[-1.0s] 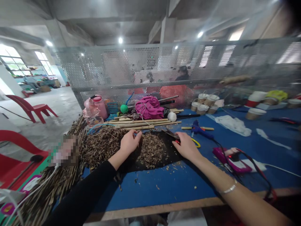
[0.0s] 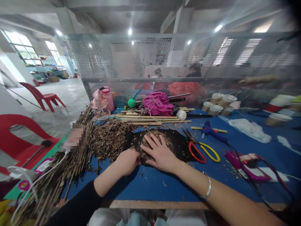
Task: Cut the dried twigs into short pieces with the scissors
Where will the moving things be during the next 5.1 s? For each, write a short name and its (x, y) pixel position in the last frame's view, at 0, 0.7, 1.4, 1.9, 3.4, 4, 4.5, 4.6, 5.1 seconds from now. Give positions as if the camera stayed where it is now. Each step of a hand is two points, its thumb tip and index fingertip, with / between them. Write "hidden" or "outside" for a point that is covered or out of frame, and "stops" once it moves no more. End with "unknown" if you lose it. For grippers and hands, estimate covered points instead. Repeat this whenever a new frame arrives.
small heap of finely cut twig pieces: (151, 146) (157, 146) (157, 145) (159, 147) (154, 143) (150, 146) (148, 146) (148, 147) (154, 144)
left hand: (139, 162)/(139, 164) (148, 162)/(145, 137) (144, 144)/(143, 136) (164, 158)/(159, 139) (142, 126)/(145, 125) (124, 131)/(131, 133) (127, 133)/(133, 134) (127, 133)/(133, 134) (130, 134)/(134, 135)
right hand: (147, 162)/(142, 147) (160, 128)/(157, 125) (163, 129)/(159, 128) (159, 162)/(158, 134) (149, 139)/(150, 137) (146, 139)/(149, 139) (144, 150)/(139, 138) (148, 154)/(141, 143) (165, 137)/(162, 130)

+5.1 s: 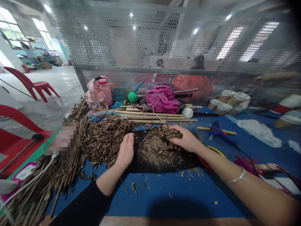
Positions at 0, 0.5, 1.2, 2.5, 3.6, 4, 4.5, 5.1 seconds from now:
small heap of finely cut twig pieces: (158, 146) (157, 147) (160, 148) (155, 148) (154, 149) (155, 146) (156, 148) (151, 147)
left hand: (131, 134)/(135, 135) (135, 136)/(136, 136) (137, 136)/(137, 136) (137, 136)/(138, 137) (126, 132)/(132, 133) (128, 133)/(134, 135) (129, 133)/(134, 135) (138, 139)/(138, 132)
right hand: (172, 139)/(168, 130) (163, 142)/(168, 144) (152, 128)/(146, 127) (157, 146)/(162, 146) (153, 139)/(150, 139) (162, 145)/(162, 137) (158, 140)/(160, 140) (142, 143)/(143, 129)

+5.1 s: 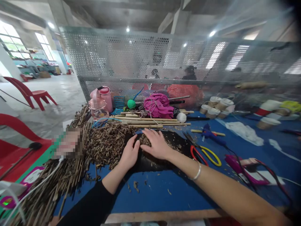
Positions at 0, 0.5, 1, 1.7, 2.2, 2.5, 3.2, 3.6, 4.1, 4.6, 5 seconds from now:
small heap of finely cut twig pieces: (150, 149) (155, 151) (157, 150) (157, 150) (155, 148) (155, 149) (155, 149) (156, 150) (148, 152) stops
left hand: (139, 141)/(138, 135) (145, 149)/(145, 138) (142, 146)/(140, 138) (141, 146)/(140, 139) (142, 145)/(140, 138) (142, 145)/(139, 138) (145, 149)/(145, 140) (145, 149)/(146, 141) (134, 138)/(136, 134) (126, 138)/(129, 135) (122, 135)/(128, 135)
right hand: (143, 145)/(143, 133) (151, 131)/(147, 136) (192, 145)/(190, 141) (185, 145)/(188, 148) (166, 146)/(168, 137) (162, 153)/(167, 135) (160, 154)/(163, 140) (166, 141)/(166, 144) (142, 146)/(140, 130) (141, 149)/(145, 150) (141, 139)/(145, 143)

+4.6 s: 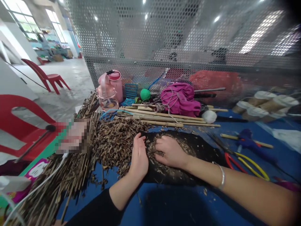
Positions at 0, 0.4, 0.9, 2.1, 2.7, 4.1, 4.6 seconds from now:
scissors with red and yellow handles: (236, 158) (236, 158) (236, 158) (237, 170) (192, 190) (195, 195) (192, 193)
small heap of finely cut twig pieces: (162, 157) (163, 158) (166, 162) (177, 155) stops
left hand: (138, 139)/(141, 134) (133, 134)/(140, 133) (150, 161)/(152, 164) (179, 162)/(172, 163) (184, 167)/(179, 168) (177, 163)/(178, 165) (172, 162)/(174, 167)
right hand: (155, 153)/(160, 154) (156, 141)/(160, 146) (153, 154)/(155, 142) (227, 170)/(228, 155) (178, 189)/(181, 164) (177, 188)/(181, 168) (176, 184)/(179, 174)

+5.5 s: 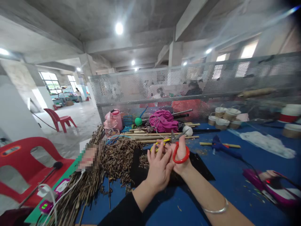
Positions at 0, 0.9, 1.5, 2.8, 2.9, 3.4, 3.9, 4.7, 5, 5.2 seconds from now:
scissors with red and yellow handles: (173, 144) (174, 150) (224, 166) (223, 170) stops
small heap of finely cut twig pieces: (145, 160) (145, 160) (145, 160) (153, 162) (155, 162) (158, 164) (167, 164) (165, 165) (162, 164) (162, 165)
left hand: (172, 163)/(173, 149) (172, 166)/(175, 166) (145, 160)/(148, 153) (134, 149)/(139, 150) (136, 149)/(140, 151) (139, 150)/(142, 152) (156, 150)/(156, 151) (162, 162)/(165, 163) (157, 159)/(160, 162) (158, 157)/(160, 158)
right hand: (182, 137)/(160, 138) (191, 142)/(163, 138) (207, 162)/(217, 166) (160, 169)/(155, 161) (167, 172)/(159, 160) (171, 162)/(160, 163) (168, 145)/(171, 151) (170, 167)/(163, 160) unknown

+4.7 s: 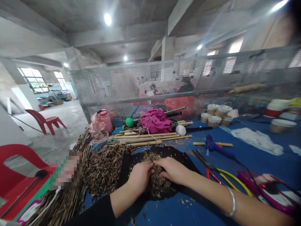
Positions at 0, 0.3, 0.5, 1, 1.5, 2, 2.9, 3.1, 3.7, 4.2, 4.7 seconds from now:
left hand: (152, 170)/(156, 170) (148, 165)/(151, 168) (149, 163)/(151, 163) (181, 193)/(181, 179) (168, 179)/(167, 181) (162, 183)/(166, 180) (146, 175)/(146, 170) (148, 175)/(146, 171) (136, 192)/(136, 187) (141, 170)/(137, 163) (151, 164)/(143, 152)

